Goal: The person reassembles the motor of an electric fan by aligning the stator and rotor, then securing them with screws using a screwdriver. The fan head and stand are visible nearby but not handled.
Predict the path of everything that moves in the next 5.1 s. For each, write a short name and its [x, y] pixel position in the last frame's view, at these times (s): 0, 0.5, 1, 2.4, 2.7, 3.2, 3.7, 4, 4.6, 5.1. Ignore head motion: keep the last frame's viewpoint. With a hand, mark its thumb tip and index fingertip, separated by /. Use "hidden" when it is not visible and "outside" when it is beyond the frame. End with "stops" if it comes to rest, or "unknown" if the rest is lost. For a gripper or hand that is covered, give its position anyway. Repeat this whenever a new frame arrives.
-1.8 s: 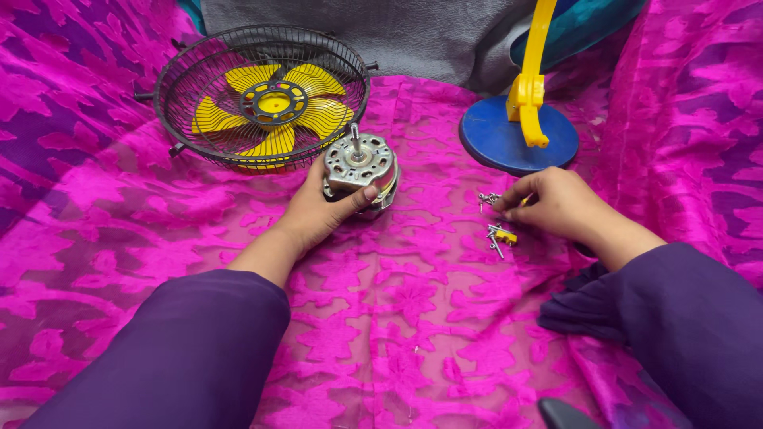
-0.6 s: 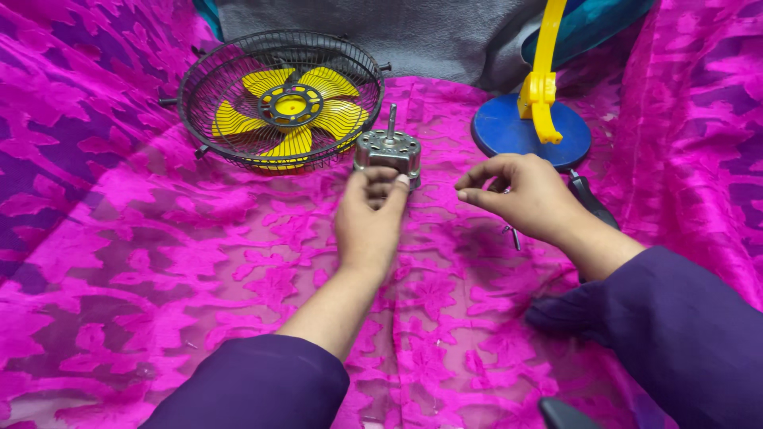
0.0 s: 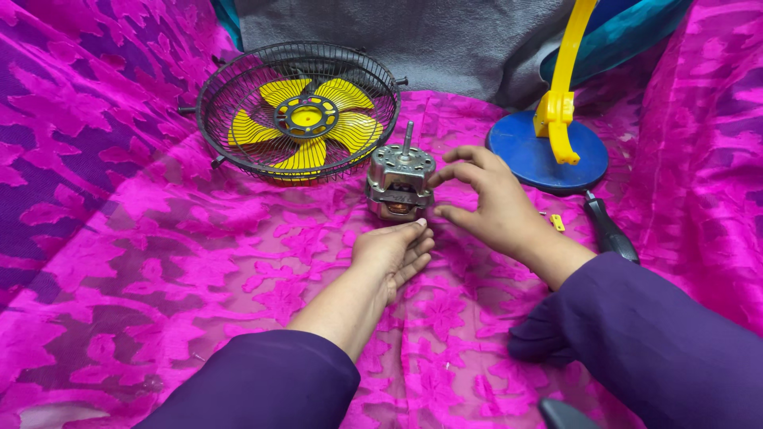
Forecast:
left hand: [423, 223]/[425, 226] [399, 207]/[403, 206] [370, 179]/[376, 182] [376, 215]/[376, 219] [373, 212]/[374, 214] [364, 208]/[367, 211] [367, 208]/[369, 207] [367, 208]/[369, 208] [367, 205]/[371, 203] [366, 188]/[366, 198]
right hand: [440, 212]/[436, 179] [427, 200]/[417, 114] [420, 188]/[428, 157] [405, 189]/[426, 157] [391, 180]/[431, 158] [385, 191]/[430, 152] [386, 193]/[429, 151] [386, 194]/[428, 152] [386, 195]/[429, 152] [383, 203]/[426, 155]

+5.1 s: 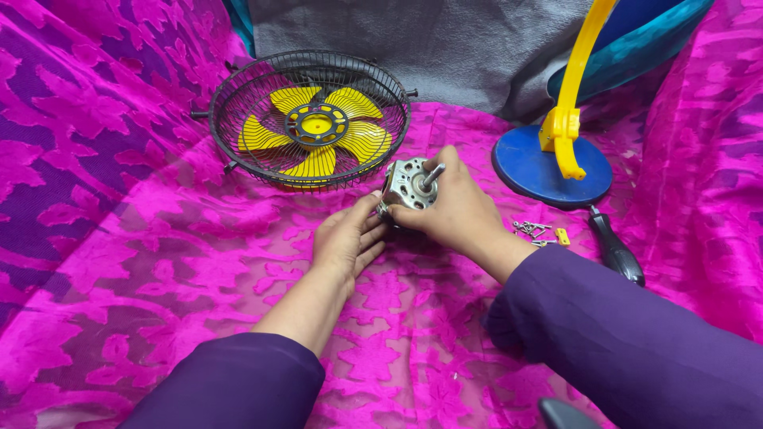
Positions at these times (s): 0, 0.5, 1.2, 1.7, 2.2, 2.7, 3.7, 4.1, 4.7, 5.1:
black-handled screwdriver: [614, 245] [614, 245] [618, 223] [621, 243] [526, 219] [490, 233] [485, 152] [483, 157] [476, 160] [453, 158]
left hand: [376, 197]/[374, 206] [387, 212]/[377, 210] [383, 216]/[381, 213] [385, 215]/[382, 213] [382, 215]/[379, 214] [375, 213]/[377, 214] stops
right hand: [393, 213]/[436, 166] [453, 233]/[454, 173] [613, 239]/[637, 228] [636, 232]/[593, 234] [528, 210]/[485, 206] [495, 261]/[492, 217] [476, 152]/[496, 85] [469, 151]/[498, 66] [446, 164]/[485, 77] [448, 140]/[444, 65]

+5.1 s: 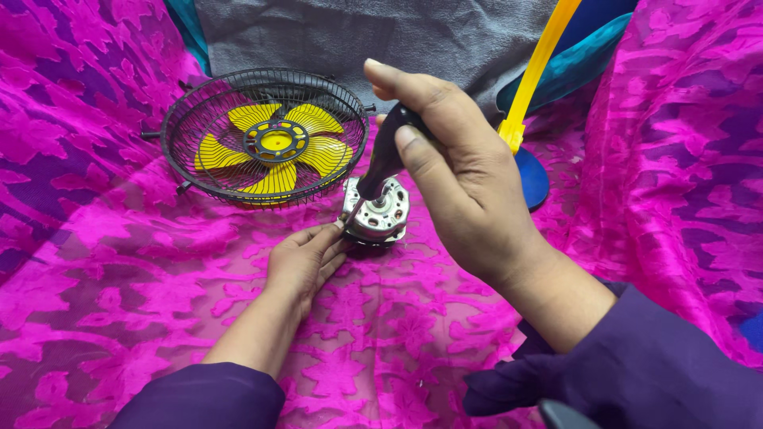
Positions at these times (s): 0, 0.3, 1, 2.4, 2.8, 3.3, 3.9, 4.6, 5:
silver metal fan motor: [376, 211] [375, 212] [371, 208] [363, 202] stops
black-handled screwdriver: [381, 163] [379, 154] [358, 143] [303, 103] [306, 118] [314, 117] [281, 98] [285, 116] [286, 109]
right hand: [396, 150]/[386, 81] [357, 146]/[377, 100] [370, 117]/[359, 71] [328, 73]/[308, 32] [305, 95]/[310, 45] [305, 96]/[327, 61] [304, 72]/[283, 40] [287, 88]/[287, 41] [313, 86]/[295, 43]

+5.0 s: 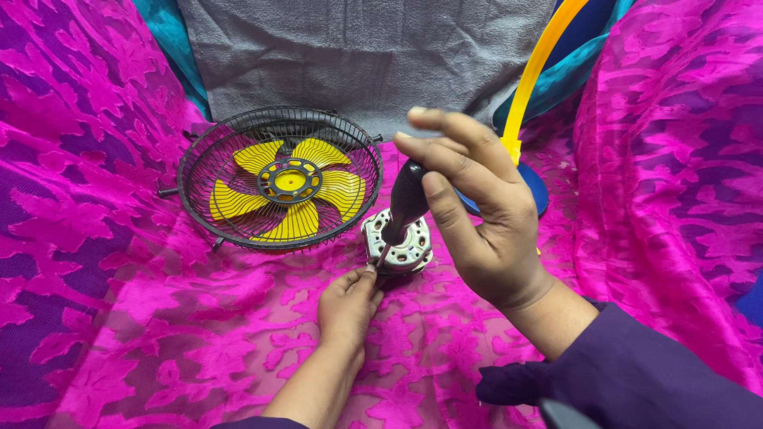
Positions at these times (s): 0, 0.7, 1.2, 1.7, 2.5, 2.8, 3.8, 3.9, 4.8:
black-handled screwdriver: [404, 206] [404, 213] [411, 207] [406, 208] [400, 208] [391, 202] [384, 207] [388, 208] [375, 213]
left hand: [369, 270]/[374, 270] [370, 267]/[373, 270] [371, 267]/[375, 269] [370, 267]/[375, 269] [370, 268]/[373, 270] [369, 269]/[373, 271] [368, 269]/[372, 270] [368, 269]/[373, 271] [363, 272]/[350, 264]
right hand: [427, 183]/[410, 148] [395, 182]/[408, 156] [404, 171]/[420, 147] [400, 175]/[417, 147] [391, 176]/[409, 154] [401, 172]/[405, 149] [387, 175]/[391, 152] [383, 180]/[399, 157] [374, 203]/[376, 165]

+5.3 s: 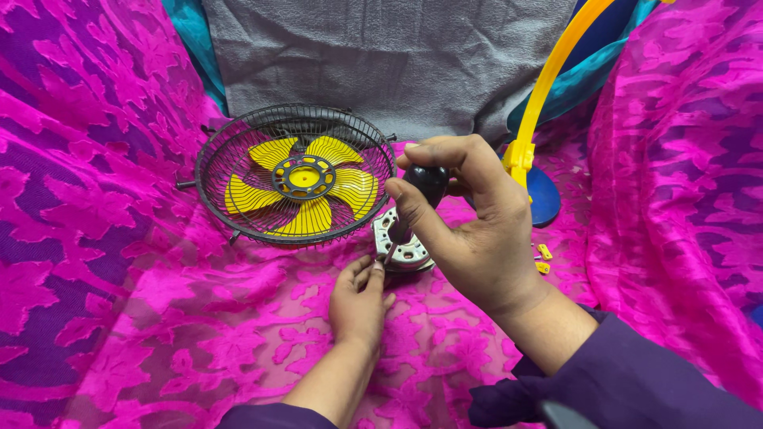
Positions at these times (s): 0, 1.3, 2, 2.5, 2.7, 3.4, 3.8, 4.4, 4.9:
black-handled screwdriver: [411, 207] [418, 200] [419, 200] [422, 201] [422, 201] [426, 201] [428, 202] [433, 201] [425, 201]
left hand: [377, 266]/[370, 258] [381, 269]/[367, 260] [381, 269]/[371, 263] [384, 269]/[366, 263] [383, 271]/[362, 261] [384, 269]/[366, 261] [385, 269]/[370, 262] [388, 271]/[370, 261] [385, 269]/[386, 271]
right hand: [395, 193]/[415, 160] [398, 188]/[416, 153] [399, 187]/[417, 155] [404, 187]/[421, 157] [405, 185]/[423, 155] [409, 186]/[426, 156] [412, 186]/[429, 156] [415, 187]/[433, 156] [416, 195]/[416, 156]

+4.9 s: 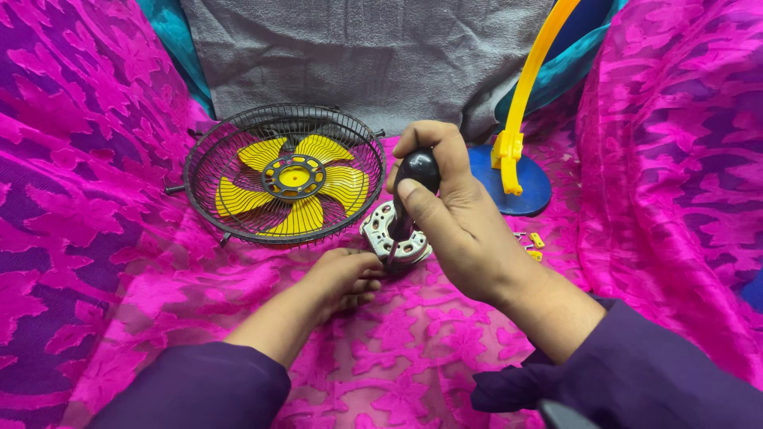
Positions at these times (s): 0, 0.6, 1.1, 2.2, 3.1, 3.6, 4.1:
right hand: [400, 188]/[399, 148] [420, 155]/[421, 141] [400, 179]/[406, 139] [418, 181]/[401, 148] [432, 181]/[426, 156] [417, 194]/[418, 167] [411, 178]/[430, 144]

